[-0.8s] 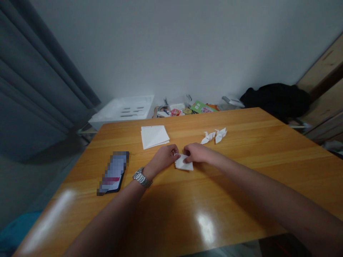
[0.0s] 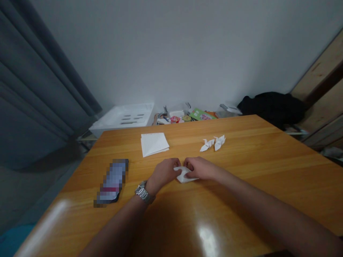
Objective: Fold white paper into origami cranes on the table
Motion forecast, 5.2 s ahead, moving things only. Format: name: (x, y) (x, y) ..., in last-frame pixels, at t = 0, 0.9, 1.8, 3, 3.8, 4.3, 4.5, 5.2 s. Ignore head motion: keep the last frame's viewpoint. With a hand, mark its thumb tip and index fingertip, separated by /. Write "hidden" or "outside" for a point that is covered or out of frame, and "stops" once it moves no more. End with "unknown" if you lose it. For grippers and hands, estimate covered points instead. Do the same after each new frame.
left hand: (179, 171)/(180, 168) (182, 169)/(183, 168) (185, 172)/(186, 167) (183, 172)/(184, 167) (184, 171)/(185, 166) (185, 171)/(186, 164) (187, 170)/(186, 169) (186, 169)/(183, 170)
right hand: (189, 176)/(186, 169) (187, 170)/(186, 169) (189, 170)/(188, 168) (191, 171)/(191, 167) (191, 169)/(190, 165) (190, 172)/(189, 168) (189, 173)/(188, 169) (190, 169)/(189, 170)

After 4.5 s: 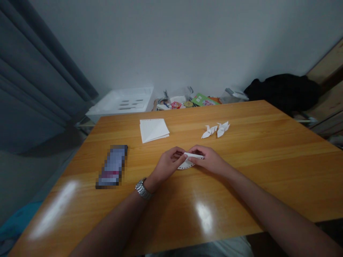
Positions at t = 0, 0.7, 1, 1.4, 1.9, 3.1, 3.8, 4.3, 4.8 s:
partly folded white paper: (189, 160) (188, 160) (187, 160) (188, 162) (187, 162) (184, 165) (184, 167) (184, 166) (186, 154)
left hand: (187, 156)/(186, 155) (186, 155)/(183, 156) (186, 153)/(182, 156) (186, 154)/(184, 156) (186, 154)/(185, 156) (186, 156)/(184, 158) (186, 157)/(185, 158) (186, 157)/(185, 158) (184, 153)/(182, 149)
right hand: (189, 159)/(188, 156) (190, 155)/(189, 156) (191, 153)/(190, 153) (190, 153)/(190, 153) (191, 152)/(191, 152) (191, 155)/(186, 157) (190, 155)/(186, 158) (190, 157)/(189, 159) (193, 149)/(193, 152)

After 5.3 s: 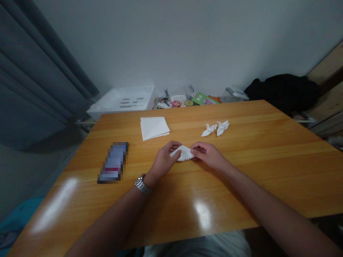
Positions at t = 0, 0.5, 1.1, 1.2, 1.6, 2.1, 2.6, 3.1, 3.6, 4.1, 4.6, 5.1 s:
partly folded white paper: (183, 152) (188, 160) (188, 158) (189, 158) (189, 158) (189, 157) (188, 157) (189, 159) (188, 158) (187, 160) (189, 161) (189, 163)
left hand: (181, 152)/(181, 146) (188, 156)/(188, 153) (184, 151)/(184, 150) (184, 151)/(185, 150) (181, 147)/(183, 147) (181, 146)/(182, 149) (180, 145)/(182, 150) (184, 148)/(184, 151) (183, 148)/(181, 153) (184, 149)/(183, 152) (186, 153)/(185, 154) (186, 153)/(185, 155)

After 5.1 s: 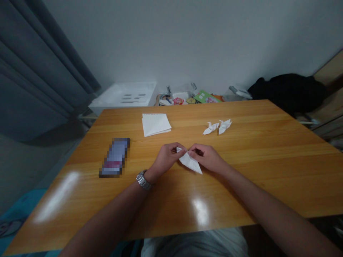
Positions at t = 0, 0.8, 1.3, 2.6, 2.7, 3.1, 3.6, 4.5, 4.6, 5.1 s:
left hand: (186, 151)/(186, 152) (184, 145)/(184, 153) (183, 144)/(182, 148) (182, 144)/(182, 149) (181, 143)/(182, 147) (178, 140)/(179, 143) (179, 143)/(177, 145) (186, 149)/(185, 152) (186, 149)/(185, 153) (181, 143)/(188, 147)

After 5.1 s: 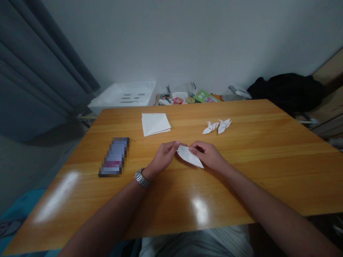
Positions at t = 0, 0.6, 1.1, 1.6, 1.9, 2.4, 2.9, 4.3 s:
partly folded white paper: (190, 156) (190, 158) (185, 152) (186, 152) (186, 156) (186, 158) (184, 152) (189, 148)
left hand: (181, 142)/(187, 146) (183, 145)/(186, 147) (180, 146)/(179, 148) (183, 149)/(183, 147) (186, 150)/(186, 150) (185, 151)/(184, 153) (182, 146)/(181, 148) (187, 152)/(183, 149)
right hand: (190, 149)/(190, 153) (190, 150)/(189, 153) (190, 149)/(190, 150) (192, 148)/(191, 151) (191, 151)/(190, 153) (191, 150)/(190, 153) (191, 147)/(191, 144) (193, 147)/(190, 142)

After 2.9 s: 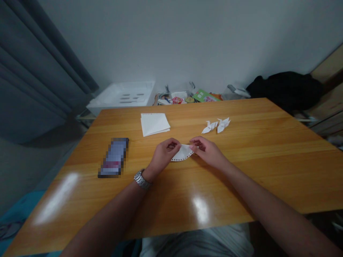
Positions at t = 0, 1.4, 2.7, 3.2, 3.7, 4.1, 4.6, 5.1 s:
left hand: (181, 145)/(180, 147) (186, 152)/(182, 149) (185, 146)/(186, 147) (182, 148)/(184, 145) (181, 147)/(182, 144) (185, 147)/(184, 145) (183, 145)/(181, 146) (185, 148)/(182, 146)

